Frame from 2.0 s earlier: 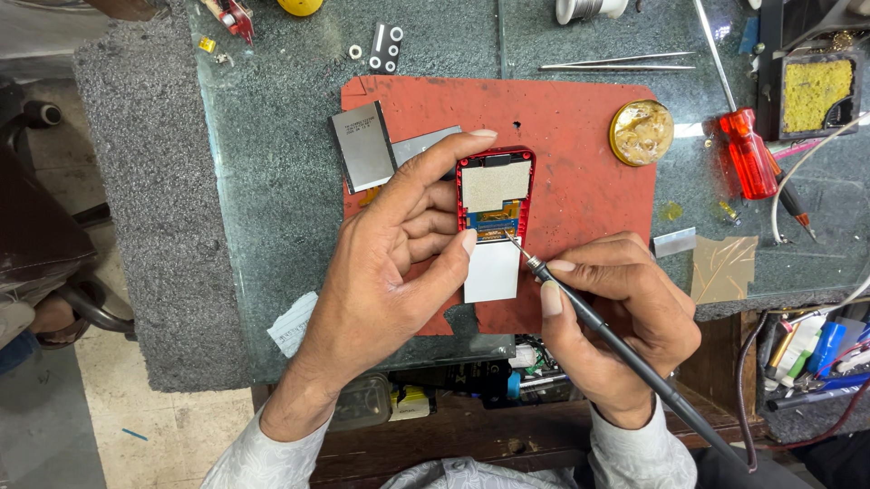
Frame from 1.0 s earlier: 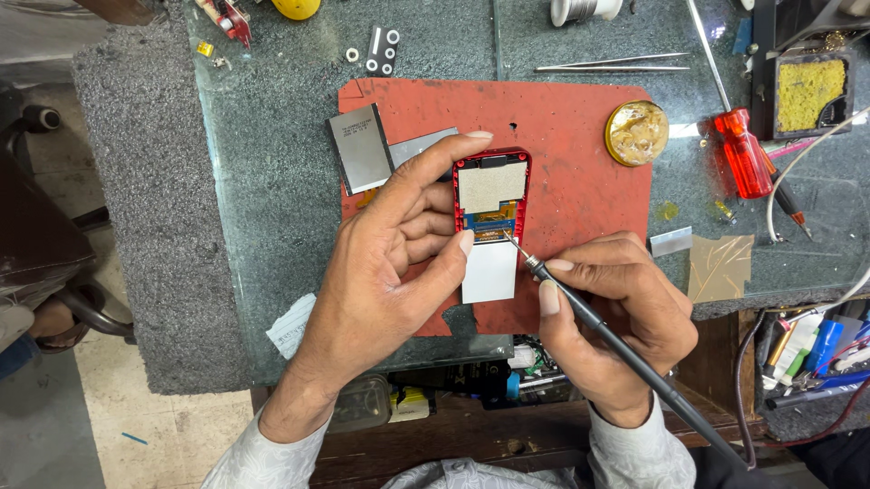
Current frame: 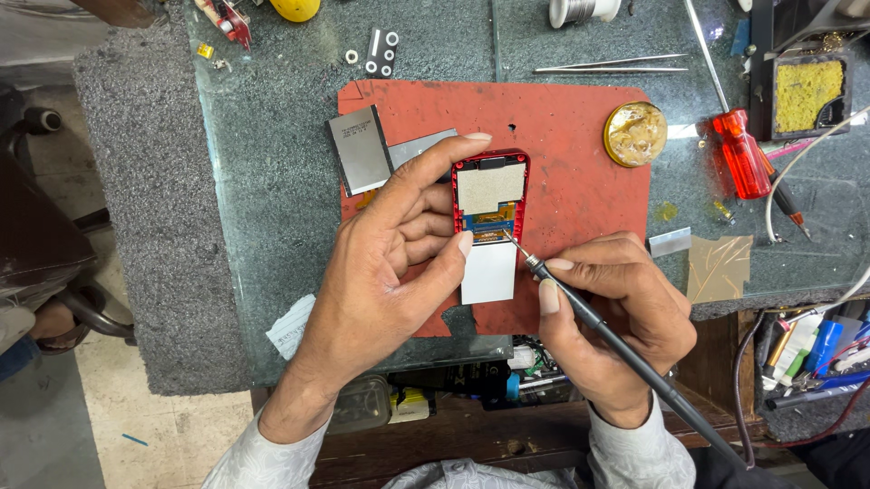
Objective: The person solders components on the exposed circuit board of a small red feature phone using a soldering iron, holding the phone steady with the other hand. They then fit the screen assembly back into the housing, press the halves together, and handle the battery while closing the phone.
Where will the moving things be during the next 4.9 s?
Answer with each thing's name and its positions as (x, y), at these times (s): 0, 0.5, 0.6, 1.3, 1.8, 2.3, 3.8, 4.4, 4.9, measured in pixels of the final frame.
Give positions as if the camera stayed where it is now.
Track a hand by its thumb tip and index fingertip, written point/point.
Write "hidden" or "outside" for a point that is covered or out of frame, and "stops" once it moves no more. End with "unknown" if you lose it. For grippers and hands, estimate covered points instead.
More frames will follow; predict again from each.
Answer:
black soldering iron: (616, 344) (618, 345) (618, 345) (618, 343) (621, 345) (621, 350) (623, 349) (620, 349) (639, 355)

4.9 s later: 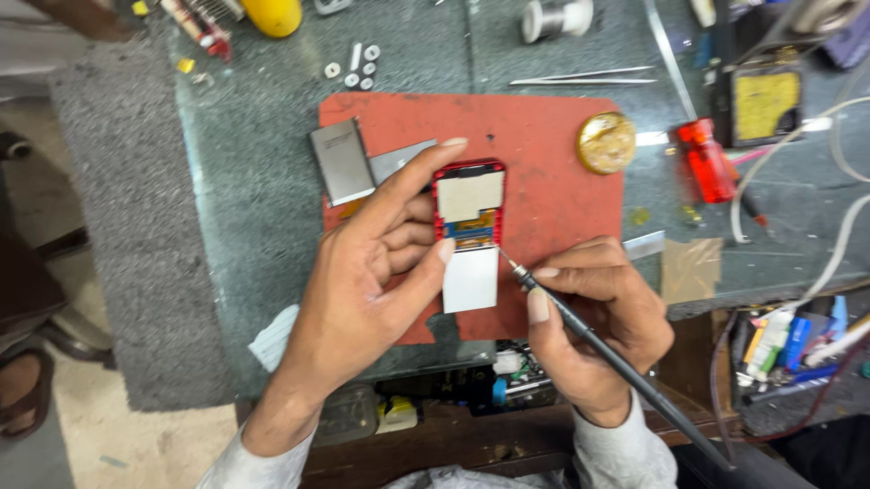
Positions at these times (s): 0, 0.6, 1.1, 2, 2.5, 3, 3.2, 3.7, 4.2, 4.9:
red feature phone: (470, 234) (455, 270) (444, 305) (443, 333) (438, 299) (408, 325) (415, 336) (420, 342) (435, 381) (440, 384)
black soldering iron: (608, 355) outside outside (834, 41) stops
flat black phone battery: (401, 163) (401, 163) (401, 163) (401, 163) (366, 174) (520, 184) (570, 254) (550, 300) (462, 386) (449, 386)
left hand: (451, 253)/(450, 145) (432, 274)/(443, 204) (445, 396)/(408, 321) (499, 313)/(405, 237) (472, 302)/(400, 213) (437, 348)/(381, 247) (417, 360)/(412, 244) (376, 337)/(436, 271) (385, 385)/(463, 310) (388, 354)/(455, 305)
right hand: (539, 287)/(557, 276) outside (848, 4)/(862, 33) (523, 193)/(520, 177) (376, 210)/(369, 159) (522, 236)/(512, 206) (586, 313)/(594, 275) (569, 338)/(574, 247) (491, 428)/(494, 393) (441, 448)/(450, 389)

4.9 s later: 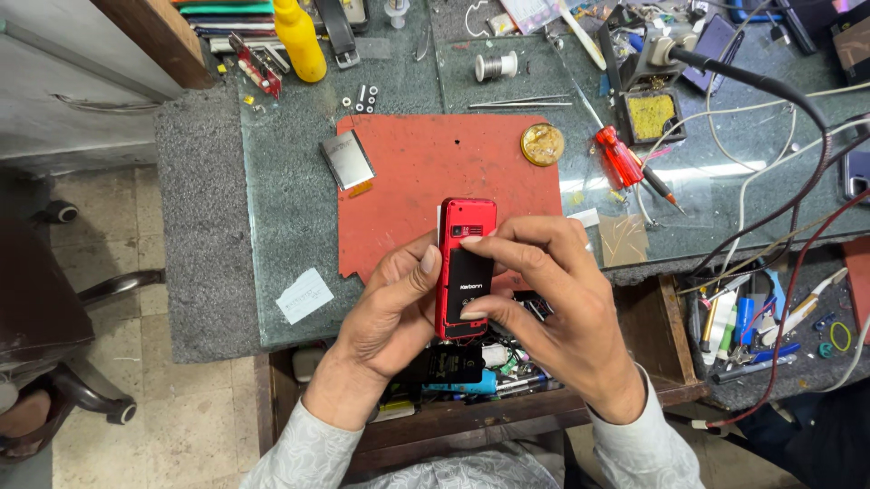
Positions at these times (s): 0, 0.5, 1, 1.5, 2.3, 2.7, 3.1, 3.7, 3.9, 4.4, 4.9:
red feature phone: (465, 268) (464, 273) (459, 272) (484, 276) (505, 272) (478, 207) (487, 114) (492, 93) (488, 95) (495, 108) (490, 115)
flat black phone battery: (470, 283) (469, 294) (472, 290) (499, 293) (522, 294) hidden hidden hidden hidden hidden hidden
left hand: (428, 252)/(471, 233) (430, 260)/(476, 231) (426, 262)/(461, 229) (460, 271)/(480, 230) (490, 272)/(503, 225) (480, 210)/(452, 161) (486, 137)/(457, 39) (480, 116)/(480, 29) (476, 120)/(480, 42) (475, 132)/(482, 69) (473, 130)/(470, 80)
right hand: (468, 307)/(473, 241) (467, 316)/(478, 255) (438, 353)/(477, 251) (446, 303)/(502, 252) (477, 274)/(523, 263) (481, 243)/(498, 197) (491, 153)/(497, 99) (498, 129)/(509, 73) (495, 135)/(506, 78) (503, 141)/(507, 91) (499, 144)/(501, 96)

